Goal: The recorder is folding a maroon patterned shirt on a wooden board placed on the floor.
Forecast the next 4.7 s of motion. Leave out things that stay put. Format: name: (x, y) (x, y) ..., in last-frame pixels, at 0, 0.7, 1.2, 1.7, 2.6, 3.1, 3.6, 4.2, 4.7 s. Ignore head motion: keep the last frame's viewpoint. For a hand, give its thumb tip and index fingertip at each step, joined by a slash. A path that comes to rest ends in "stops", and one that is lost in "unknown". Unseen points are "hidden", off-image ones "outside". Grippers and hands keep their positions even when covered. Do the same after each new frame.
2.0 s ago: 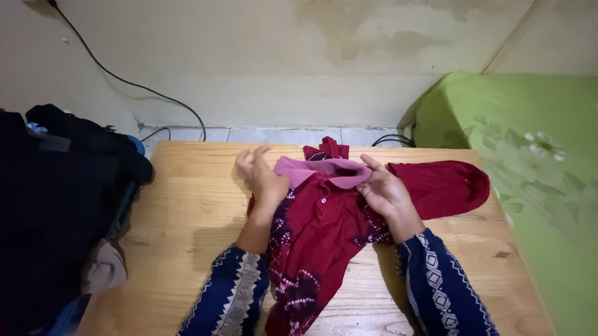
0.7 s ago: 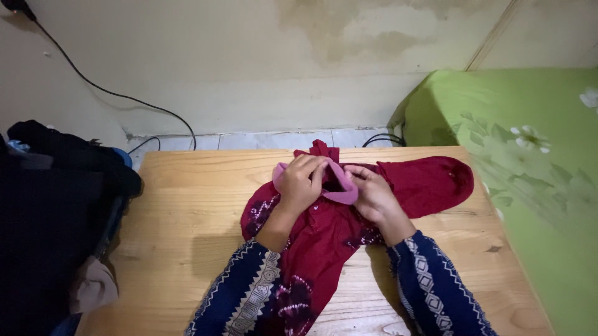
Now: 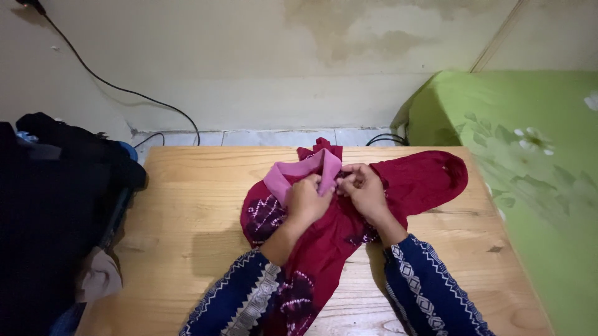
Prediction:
maroon patterned shirt with pink collar: (331, 231) (325, 228) (322, 224) (329, 202) (314, 192) (294, 178) (293, 176) (315, 183) (319, 194)
left hand: (337, 186)/(327, 184) (319, 180)/(317, 171) (274, 188)/(263, 184) (225, 173)/(240, 165) (208, 165)/(233, 153) (175, 161)/(200, 156) (198, 185)/(197, 159) (206, 216)/(204, 196) (201, 194)/(182, 210)
right hand: (343, 178)/(343, 170) (347, 175)/(342, 162) (357, 232)/(357, 207) (381, 158)/(384, 157) (360, 198)/(356, 183) (421, 160)/(425, 153) (383, 170)/(381, 170) (445, 191)/(446, 185) (451, 187)/(467, 162)

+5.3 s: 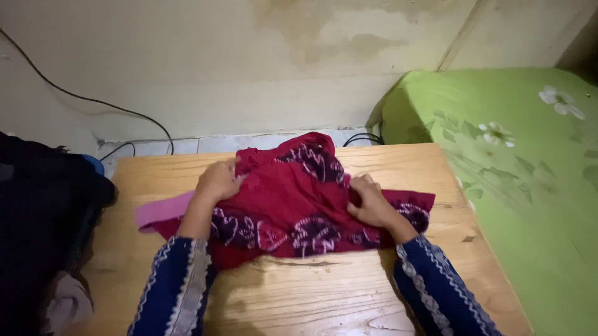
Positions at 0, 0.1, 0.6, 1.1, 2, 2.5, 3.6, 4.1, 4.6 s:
maroon patterned shirt with pink collar: (292, 205) (292, 213) (307, 248) (309, 240) (319, 242) (321, 218) (335, 211) (290, 220) (294, 216)
left hand: (244, 172)/(236, 160) (246, 193)/(242, 176) (248, 206)/(231, 185) (211, 137)/(212, 139) (246, 231)/(247, 214) (224, 213)/(225, 198) (240, 197)/(215, 183) (152, 242)/(142, 229) (203, 158)/(201, 159)
right hand: (349, 205)/(348, 186) (351, 214)/(349, 194) (362, 198)/(355, 191) (382, 183)/(378, 173) (341, 183)/(338, 169) (295, 153)/(301, 149) (283, 243)/(274, 216) (353, 213)/(349, 186) (395, 160)/(411, 166)

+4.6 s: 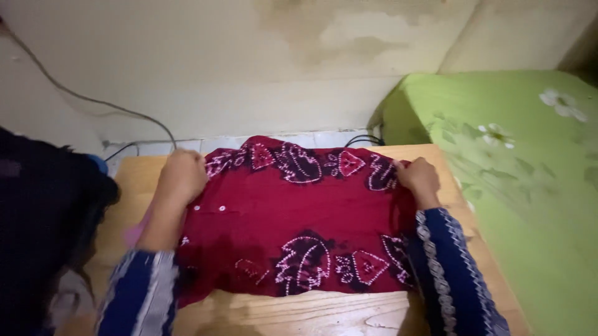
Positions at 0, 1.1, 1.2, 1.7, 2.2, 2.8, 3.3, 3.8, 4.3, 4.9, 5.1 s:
maroon patterned shirt with pink collar: (294, 217) (301, 225) (301, 224) (303, 221) (300, 224) (303, 224) (288, 227) (282, 226) (285, 226) (291, 223) (297, 222)
left hand: (203, 158)/(201, 160) (225, 165)/(207, 155) (234, 175)/(216, 163) (246, 180)/(214, 159) (292, 218)/(271, 186) (273, 231)/(242, 198) (242, 281)/(218, 239) (213, 290)/(188, 251) (172, 282)/(117, 274) (161, 324)/(131, 292) outside
right hand: (397, 161)/(413, 167) (414, 163)/(421, 156) (395, 160)/(399, 149) (398, 138)/(401, 136) (304, 218)/(302, 187) (356, 183)/(369, 159) (279, 199)/(277, 170) (226, 239)/(208, 209) (218, 253)/(202, 220) (188, 256)/(167, 241) (192, 252)/(172, 235)

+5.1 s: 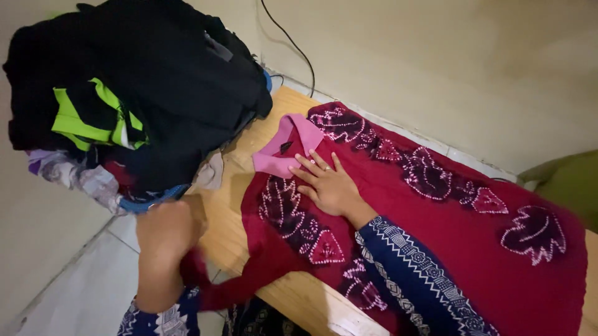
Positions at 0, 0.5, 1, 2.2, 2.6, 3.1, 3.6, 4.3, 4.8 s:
maroon patterned shirt with pink collar: (397, 224) (401, 230) (404, 238) (399, 239) (401, 235) stops
left hand: (196, 219)/(184, 220) (327, 211)/(337, 179) (340, 246)/(348, 198) (380, 133)/(379, 128) (384, 133)/(382, 115) (405, 188)/(405, 159) (382, 155)/(373, 128) (386, 214)/(384, 173) (380, 241)/(385, 204)
right hand: (299, 191)/(291, 168) (342, 209)/(345, 177) (459, 271)/(474, 240) (574, 248)/(585, 259) (587, 247)/outside (415, 200)/(421, 175) (497, 204)/(525, 192) (443, 222)/(467, 195) (410, 255)/(430, 217)

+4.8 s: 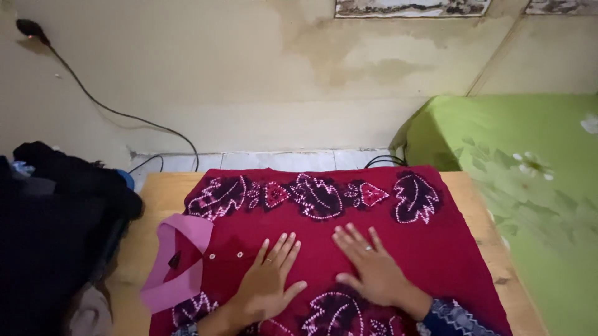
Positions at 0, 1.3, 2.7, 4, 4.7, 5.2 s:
maroon patterned shirt with pink collar: (323, 259) (322, 255) (326, 275) (324, 272) stops
left hand: (305, 283)/(294, 243) (223, 167)/(210, 172) (211, 257)/(196, 243) (287, 255)/(289, 235) (310, 234)/(307, 209) (311, 242)/(294, 204)
right hand: (336, 278)/(335, 234) (414, 168)/(416, 161) (396, 231)/(408, 202) (382, 250)/(369, 226) (352, 225)/(351, 202) (335, 235)/(352, 197)

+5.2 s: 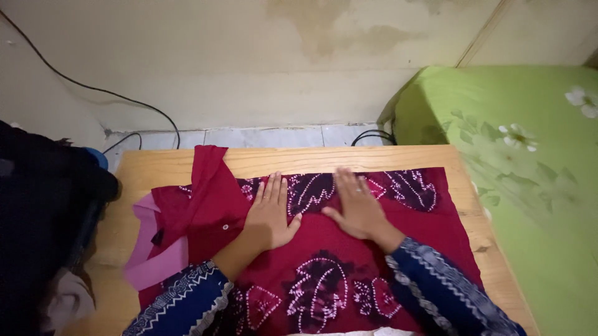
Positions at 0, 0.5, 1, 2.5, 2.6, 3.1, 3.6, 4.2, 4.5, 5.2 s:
left hand: (298, 216)/(280, 178) (299, 215)/(281, 179) (218, 201)/(200, 180) (210, 218)/(213, 210) (209, 233)/(211, 225) (215, 260)/(210, 241) (173, 196)/(156, 205) (157, 187)/(148, 176) (154, 186)/(151, 192) (246, 227)/(242, 194)
right hand: (322, 207)/(339, 170) (398, 193)/(423, 170) (314, 177)/(314, 171) (283, 213)/(284, 187) (303, 233)/(293, 211) (375, 229)/(365, 214) (295, 220)/(290, 210) (293, 212)/(289, 197) (293, 215)/(289, 176) (297, 237)/(298, 228)

